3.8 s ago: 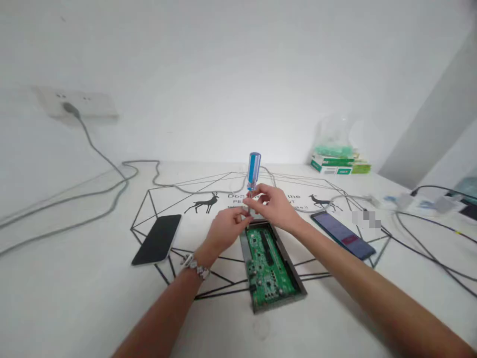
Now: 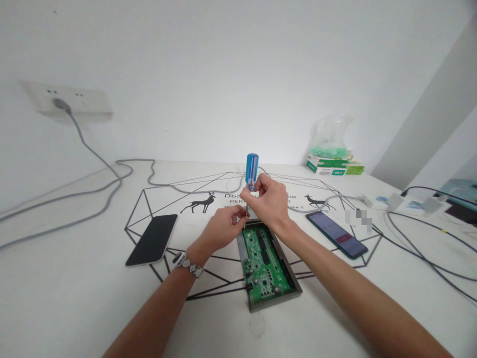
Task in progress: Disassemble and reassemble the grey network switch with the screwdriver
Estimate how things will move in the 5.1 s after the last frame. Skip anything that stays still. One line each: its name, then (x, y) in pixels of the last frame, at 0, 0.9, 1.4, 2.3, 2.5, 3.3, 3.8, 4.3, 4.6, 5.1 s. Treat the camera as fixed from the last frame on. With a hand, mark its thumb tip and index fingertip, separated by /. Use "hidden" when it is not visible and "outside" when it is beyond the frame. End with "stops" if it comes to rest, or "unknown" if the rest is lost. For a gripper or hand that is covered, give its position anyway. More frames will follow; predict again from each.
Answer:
blue-handled screwdriver: (250, 184) (250, 184) (256, 184) (276, 192) (284, 198) (293, 211) (295, 210) (297, 211) (298, 210) (297, 207)
left hand: (247, 218)/(246, 222) (246, 219)/(248, 219) (244, 222)/(244, 224) (248, 222)/(250, 224) (253, 223)/(254, 225) (240, 241)/(239, 240) (234, 240)/(238, 240) (238, 240)/(238, 237) stops
right hand: (245, 190)/(258, 194) (246, 190)/(258, 194) (251, 190)/(259, 192) (258, 204)/(261, 196) (257, 208)/(256, 211) (274, 211)/(270, 219) (276, 209)/(272, 218) (275, 212)/(269, 220) stops

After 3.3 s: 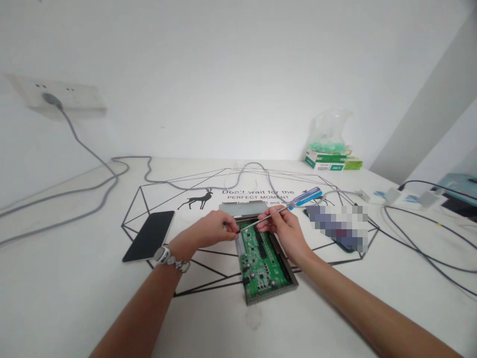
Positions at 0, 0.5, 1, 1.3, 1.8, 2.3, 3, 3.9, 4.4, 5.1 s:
blue-handled screwdriver: (291, 206) (293, 205) (294, 206) (295, 205) (294, 202) (282, 180) (272, 174) (269, 176) stops
left hand: (237, 236)/(237, 236) (232, 236)/(235, 236) (236, 236)/(235, 233) (234, 236)/(235, 233) (237, 236)/(238, 233) (248, 232)/(247, 230) (267, 214)/(262, 214) (264, 215)/(262, 217) (268, 213)/(262, 210) (267, 211)/(267, 213)
right hand: (271, 206)/(267, 215) (273, 204)/(270, 213) (272, 207)/(267, 215) (272, 208)/(265, 216) (270, 207)/(265, 215) (264, 194)/(265, 201) (260, 185)/(264, 198) (260, 192)/(261, 197) (263, 192)/(264, 196) (260, 192)/(258, 190)

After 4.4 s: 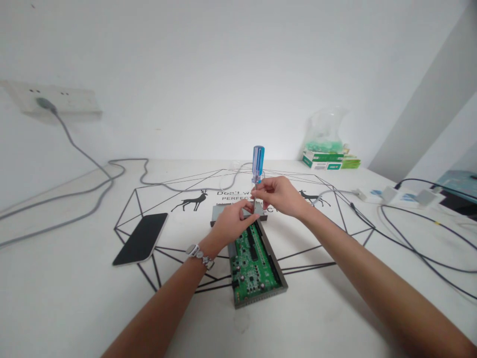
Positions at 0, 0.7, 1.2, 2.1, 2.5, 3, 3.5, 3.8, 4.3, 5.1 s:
right hand: (252, 194)/(254, 198) (248, 195)/(248, 192) (251, 196)/(256, 197) (252, 196)/(250, 199) (249, 194)/(260, 198) (252, 198)/(246, 198) (249, 195)/(254, 196) (252, 187)/(254, 187) (247, 183)/(261, 184) (254, 189)/(264, 191)

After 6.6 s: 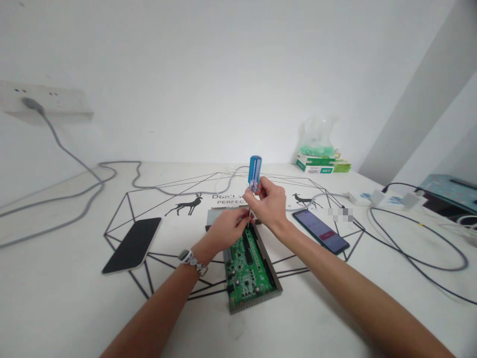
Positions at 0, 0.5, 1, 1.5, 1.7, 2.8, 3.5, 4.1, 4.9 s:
blue-handled screwdriver: (253, 185) (255, 187) (297, 198) (301, 210) (295, 216) (293, 214) (281, 210) (261, 217) (280, 213)
open grey network switch with green circuit board: (249, 266) (249, 266) (249, 266) (258, 289) (255, 286) (252, 286) (250, 273) stops
left hand: (249, 218)/(254, 221) (249, 219)/(249, 222) (242, 226)/(241, 226) (279, 279)/(274, 250) (294, 318)/(282, 269) (261, 242)/(252, 230) (217, 226)/(218, 224) (213, 229)/(214, 235) (228, 233)/(225, 234)
right hand: (248, 191)/(259, 197) (249, 192)/(260, 199) (293, 195)/(299, 208) (299, 205)/(305, 220) (299, 206)/(302, 220) (296, 205)/(288, 213) (278, 209)/(275, 214) (258, 219)/(253, 217) (280, 211)/(277, 212)

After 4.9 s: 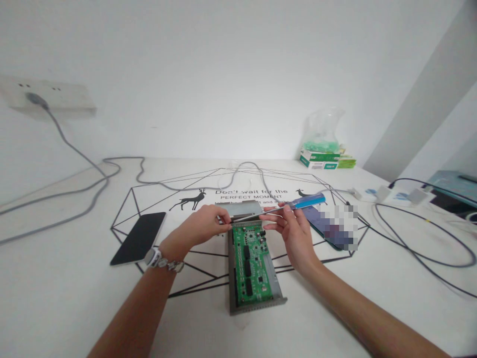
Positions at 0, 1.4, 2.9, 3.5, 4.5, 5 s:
blue-handled screwdriver: (285, 208) (278, 195) (236, 181) stops
left hand: (232, 227)/(229, 228) (235, 226)/(234, 229) (239, 221)/(236, 222) (241, 215)/(240, 219) (240, 216)/(241, 220) (243, 215)/(234, 217)
right hand: (285, 206)/(281, 207) (260, 202)/(254, 206) (232, 199)/(236, 202) (232, 199)/(229, 199) (232, 197)/(230, 197) (231, 198)/(238, 200)

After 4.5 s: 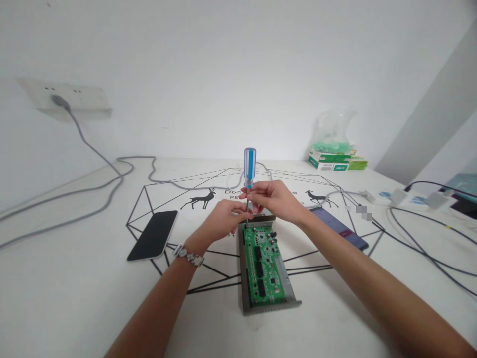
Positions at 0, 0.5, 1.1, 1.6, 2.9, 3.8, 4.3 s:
right hand: (246, 196)/(243, 197) (244, 197)/(250, 199) (244, 199)/(247, 200) (241, 201)/(247, 198) (243, 199)/(250, 203) (247, 190)/(259, 193) (248, 189)/(260, 192)

